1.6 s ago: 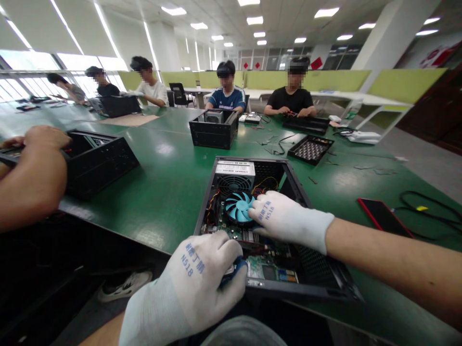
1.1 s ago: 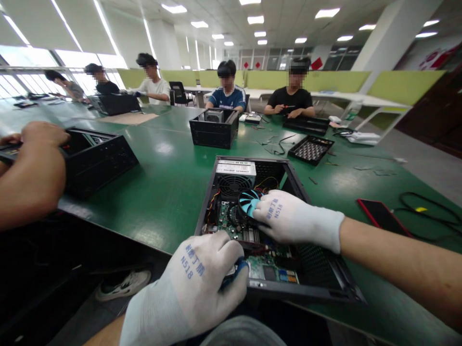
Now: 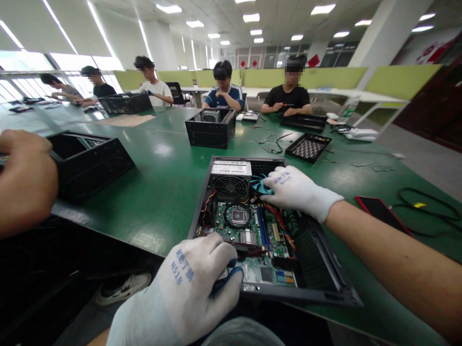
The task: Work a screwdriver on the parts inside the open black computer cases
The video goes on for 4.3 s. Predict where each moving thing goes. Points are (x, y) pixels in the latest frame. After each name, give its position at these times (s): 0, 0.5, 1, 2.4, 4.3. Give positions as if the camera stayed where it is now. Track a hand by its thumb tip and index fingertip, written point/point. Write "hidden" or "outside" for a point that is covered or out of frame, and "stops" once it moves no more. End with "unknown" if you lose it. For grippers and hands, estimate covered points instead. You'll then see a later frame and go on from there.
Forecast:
CPU cooler with turquoise fan: (265, 186) (271, 185) (276, 184) (274, 185) (166, 151)
left hand: (234, 267)/(234, 270) (251, 230)/(246, 220) (240, 222)/(245, 210) (242, 223)/(245, 211) (200, 233)/(207, 227)

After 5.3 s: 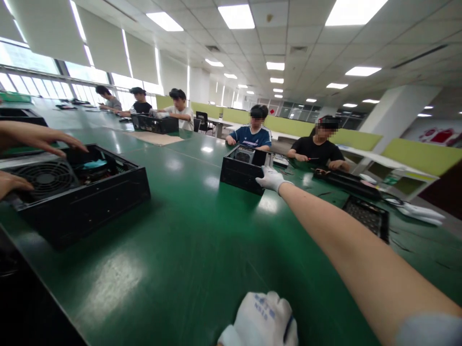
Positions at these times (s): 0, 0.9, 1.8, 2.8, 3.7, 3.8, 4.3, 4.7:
black computer case with dark motherboard: (244, 169) (265, 206) outside outside outside stops
left hand: (296, 331)/(288, 320) (291, 319)/(283, 313) outside unknown
right hand: (255, 178)/(258, 172) (283, 220)/(293, 217) unknown

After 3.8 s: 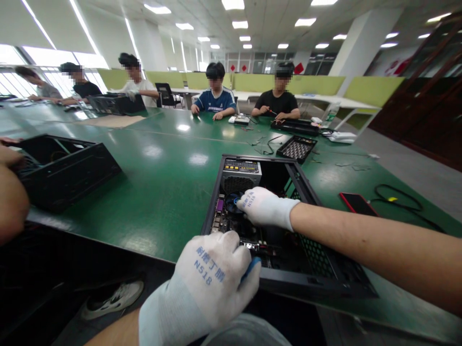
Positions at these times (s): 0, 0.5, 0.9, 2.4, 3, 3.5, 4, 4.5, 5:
right hand: (247, 215)/(244, 212) (249, 221)/(243, 216) (250, 218)/(241, 213) (247, 216)/(241, 215) (244, 218)/(241, 215) (243, 218)/(237, 216) (246, 217)/(226, 197) stops

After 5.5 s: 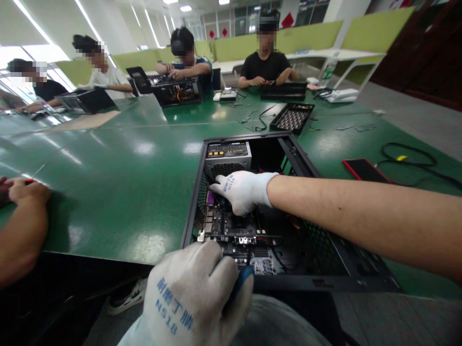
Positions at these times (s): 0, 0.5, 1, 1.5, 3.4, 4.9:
CPU cooler with dark blue fan: (229, 196) (229, 196) (228, 196) (228, 196) hidden (280, 170)
left hand: (242, 270)/(226, 284) (241, 267)/(227, 284) (241, 266)/(228, 283) (241, 267)/(228, 284) (241, 266)/(229, 285) (234, 207)/(243, 193)

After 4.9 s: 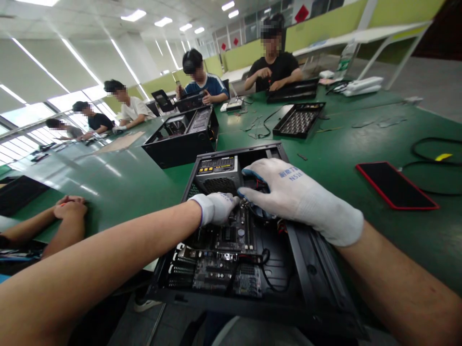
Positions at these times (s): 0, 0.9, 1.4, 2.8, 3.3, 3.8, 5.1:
black computer case with dark motherboard: (242, 235) (242, 235) (242, 235) hidden (83, 198) stops
black computer case with blue motherboard: (183, 136) (183, 136) (183, 136) (183, 136) (183, 136) (182, 142) (222, 236)

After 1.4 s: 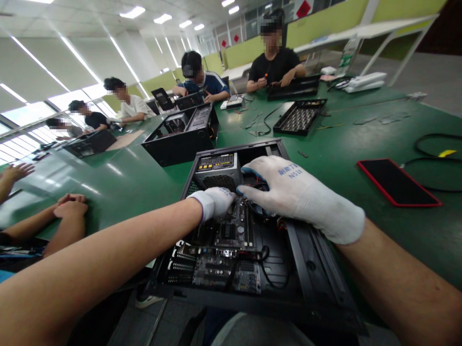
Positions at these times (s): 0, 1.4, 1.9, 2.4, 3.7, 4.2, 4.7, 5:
black computer case with dark motherboard: (241, 234) hidden (83, 196) stops
black computer case with blue motherboard: (182, 134) (182, 134) (182, 134) (181, 139) (221, 232) (235, 229) stops
CPU cooler with black fan: hidden hidden hidden hidden (171, 208) (193, 204) (209, 196) (230, 182)
left hand: (228, 213)/(233, 203) (148, 266)/(161, 268) (181, 240)/(183, 236) (182, 238)/(183, 238) (181, 283)/(177, 282) (179, 283)/(175, 287) stops

